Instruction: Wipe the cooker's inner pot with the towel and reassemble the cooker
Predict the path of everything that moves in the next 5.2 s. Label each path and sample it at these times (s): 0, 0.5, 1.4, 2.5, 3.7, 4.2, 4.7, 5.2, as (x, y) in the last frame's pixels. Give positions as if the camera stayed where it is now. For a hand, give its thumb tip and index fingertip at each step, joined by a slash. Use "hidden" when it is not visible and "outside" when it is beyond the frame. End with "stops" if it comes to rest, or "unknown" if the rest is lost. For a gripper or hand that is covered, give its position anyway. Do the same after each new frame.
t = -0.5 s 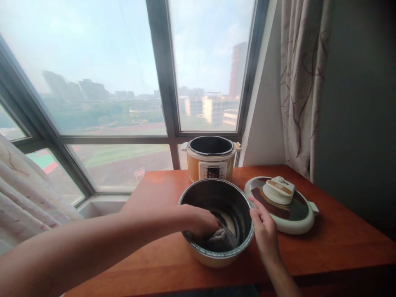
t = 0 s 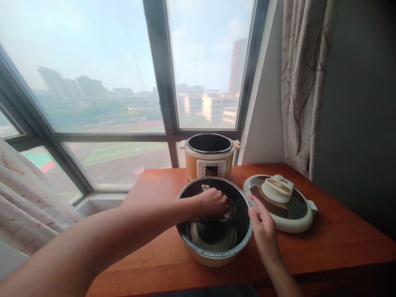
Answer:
gold inner pot with black interior: (214, 221) (212, 222) (210, 228) (210, 228) (211, 213) (205, 206) (202, 209) (199, 213)
gray patterned towel: (218, 211) (201, 228) (229, 193) (276, 210) (249, 191) (203, 191) (204, 212) (215, 186)
left hand: (221, 208)/(222, 211) (204, 231)/(209, 225) (229, 163)/(234, 173) (227, 202)/(223, 198) (201, 233)/(205, 232) (199, 227)/(201, 222) unknown
right hand: (249, 206)/(248, 196) (248, 204)/(247, 195) (262, 188)/(250, 173) (298, 196)/(288, 185) (244, 188)/(243, 185) (198, 225)/(195, 194) (204, 241)/(201, 205) (199, 174)/(195, 173)

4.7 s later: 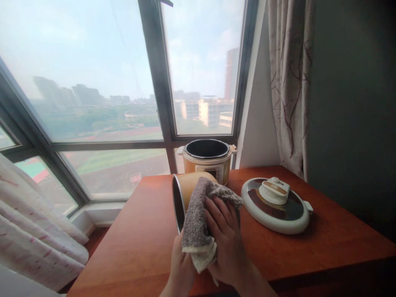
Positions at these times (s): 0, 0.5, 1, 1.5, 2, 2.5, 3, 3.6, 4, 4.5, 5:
gold inner pot with black interior: (202, 214) (200, 217) (200, 223) (201, 224) (196, 205) (192, 211) (190, 202) (188, 214) (183, 212) (185, 204) (187, 206)
gray patterned towel: (204, 216) (214, 191) (196, 185) (201, 196) (213, 229) (209, 208) (205, 218) (212, 204) (202, 202) (211, 215) (214, 215)
right hand: (205, 245)/(200, 209) (198, 179)/(195, 179) (183, 188)/(179, 188) (197, 220)/(185, 189) (205, 274)/(201, 242) (210, 233)/(207, 200) (200, 251)/(197, 226) (209, 217)/(210, 193) (203, 220)/(198, 197) (205, 243)/(208, 218) (209, 235)/(215, 209)

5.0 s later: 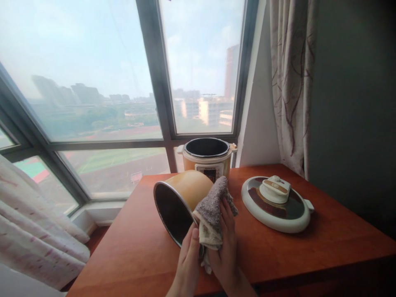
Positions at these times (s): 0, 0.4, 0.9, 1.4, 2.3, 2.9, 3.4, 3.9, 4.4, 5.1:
gold inner pot with black interior: (186, 206) (182, 207) (181, 203) (187, 201) (184, 207) (185, 200) (183, 199) (180, 198) (187, 196) (182, 201)
gray patterned towel: (213, 214) (211, 205) (203, 206) (210, 221) (210, 211) (203, 228) (203, 214) (198, 205) (200, 222) (208, 208)
left hand: (199, 229)/(205, 219) (200, 254)/(205, 234) (194, 238)/(199, 229) (184, 210)/(193, 205) (199, 255)/(207, 249) (180, 213)/(192, 215) (183, 237)/(189, 230) (191, 230)/(193, 240) (175, 202)/(187, 203) (198, 243)/(204, 231)
right hand: (209, 235)/(215, 209) (210, 207)/(212, 188) (201, 226)/(204, 203) (205, 251)/(210, 224) (203, 227)/(207, 203) (198, 256)/(196, 232) (197, 236)/(201, 208) (191, 231)/(189, 206) (190, 253)/(193, 225) (204, 223)/(207, 201)

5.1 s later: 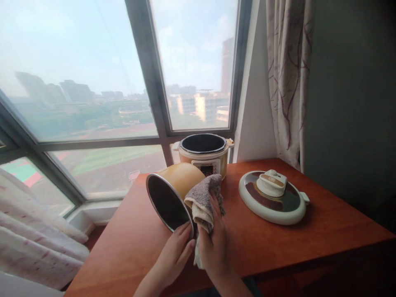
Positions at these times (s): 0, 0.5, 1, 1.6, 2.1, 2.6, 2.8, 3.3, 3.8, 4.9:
gold inner pot with black interior: (178, 198) (182, 192) (165, 208) (171, 215) (173, 222) (173, 223) (173, 223) (178, 222) (166, 215) (175, 218)
gray patterned towel: (204, 205) (193, 213) (193, 230) (217, 215) (213, 193) (190, 224) (189, 228) (219, 214) (209, 228) (212, 216)
left hand: (196, 239)/(202, 228) (169, 215)/(179, 213) (134, 223)/(139, 202) (134, 224)/(142, 211) (146, 224)/(150, 241) (153, 223)/(161, 233) (154, 222)/(162, 229) (145, 232)/(156, 238) (139, 232)/(148, 220) (142, 239)/(156, 235)
right hand: (201, 219)/(203, 198) (187, 241)/(180, 219) (189, 263)/(192, 234) (216, 202)/(213, 197) (211, 180)/(208, 178) (183, 270)/(158, 245) (186, 263)/(165, 241) (218, 197)/(209, 199) (204, 235)/(209, 210) (206, 188)/(204, 180)

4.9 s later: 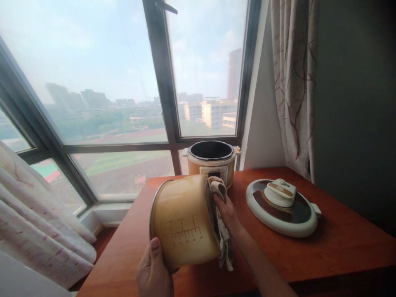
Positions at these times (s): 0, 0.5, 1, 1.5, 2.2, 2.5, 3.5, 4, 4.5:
gold inner pot with black interior: (184, 221) (190, 219) (173, 218) (159, 217) (164, 213) (164, 209) (203, 125) (211, 133) (211, 144)
gray patterned towel: (221, 221) (225, 228) (226, 230) (226, 237) (227, 245) (226, 245) (228, 241) stops
left hand: (156, 238)/(167, 236) (168, 236)/(176, 236) (145, 227)/(157, 229) (143, 225)/(141, 222) (152, 225)/(150, 222) (154, 226)/(151, 227) (216, 154)/(210, 152) (190, 127)/(185, 123) unknown
right hand: (215, 194)/(212, 186) (219, 205)/(214, 195) (230, 209)/(215, 205) unknown

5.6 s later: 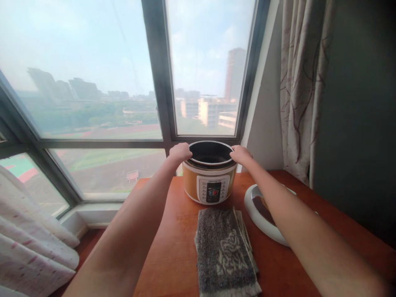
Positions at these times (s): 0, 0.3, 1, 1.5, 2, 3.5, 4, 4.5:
gold inner pot with black interior: (210, 154) (211, 160) (212, 163) (210, 164) (206, 165) (206, 165) hidden hidden
gold and white cooker body: (209, 177) (210, 185) (210, 189) stops
white and brown cooker lid: (277, 212) (277, 212) (277, 212) (277, 212) (281, 215) (245, 158) (206, 159) (208, 160)
left hand: (189, 156)/(189, 154) (187, 161)/(187, 159) (185, 162)/(185, 159) (185, 160)/(185, 156) (184, 160)/(186, 156) (178, 153)/(184, 157) unknown
right hand: (228, 154)/(231, 152) (233, 159)/(230, 156) (236, 160)/(232, 155) (237, 159)/(235, 155) (266, 185)/(267, 184) (240, 133)/(245, 129) (199, 139)/(208, 135) (196, 143)/(204, 140)

